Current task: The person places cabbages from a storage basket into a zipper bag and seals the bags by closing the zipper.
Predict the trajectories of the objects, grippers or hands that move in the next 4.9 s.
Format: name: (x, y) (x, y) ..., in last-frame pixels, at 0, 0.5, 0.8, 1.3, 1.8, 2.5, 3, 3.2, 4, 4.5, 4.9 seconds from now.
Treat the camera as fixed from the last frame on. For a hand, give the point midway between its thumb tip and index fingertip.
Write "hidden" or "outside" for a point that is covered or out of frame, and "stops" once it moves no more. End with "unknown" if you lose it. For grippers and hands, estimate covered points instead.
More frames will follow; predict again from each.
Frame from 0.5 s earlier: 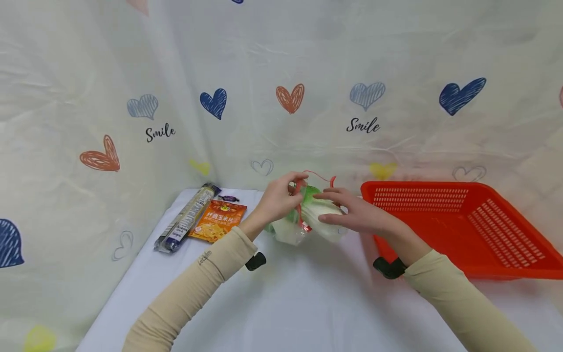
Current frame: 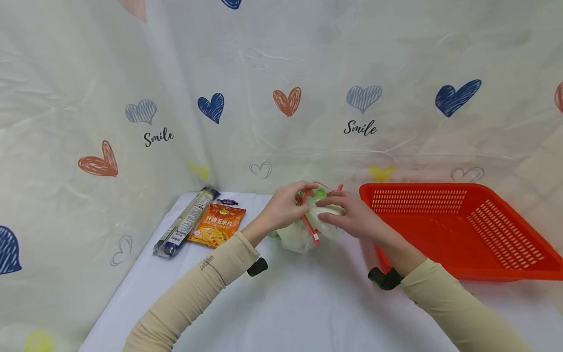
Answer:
clear zipper bag with red seal: (308, 219) (307, 216) (308, 219) (309, 215) (311, 214) (307, 208) (320, 199) (328, 198) (318, 195) (319, 204) (319, 206)
green and white cabbage: (322, 215) (322, 213) (317, 214) (314, 207) (317, 210) (312, 205) (326, 196) (335, 195) (328, 199) (332, 209) (334, 209)
green and white cabbage: (294, 237) (294, 237) (294, 237) (299, 232) (292, 230) (289, 224) (314, 221) (324, 219) (307, 209) (308, 220) (309, 221)
left hand: (320, 195) (321, 193) (324, 196) (321, 198) (316, 192) (309, 178) (311, 185) (320, 208) (279, 162) (281, 170) (286, 171)
right hand: (326, 212) (325, 219) (321, 217) (320, 211) (341, 195) (346, 184) (361, 156) (368, 153) (378, 160) (376, 165) (328, 157)

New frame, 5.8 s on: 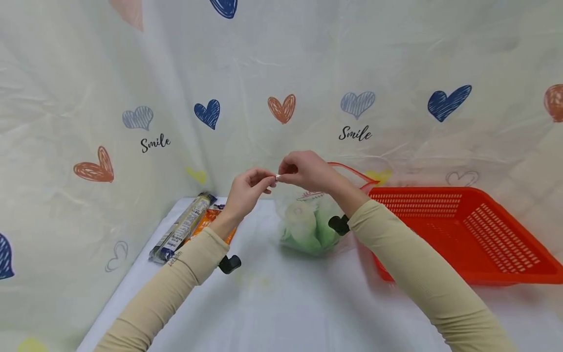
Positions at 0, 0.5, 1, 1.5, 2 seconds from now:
clear zipper bag with red seal: (315, 210) (311, 212) (301, 212) (310, 216) (309, 190)
green and white cabbage: (327, 219) (324, 219) (318, 215) (328, 217) (324, 194)
green and white cabbage: (301, 225) (293, 225) (285, 224) (296, 228) (292, 202)
left hand: (283, 178) (274, 169) (244, 170) (265, 181) (263, 158)
right hand: (288, 179) (321, 179) (368, 179) (373, 181) (369, 158)

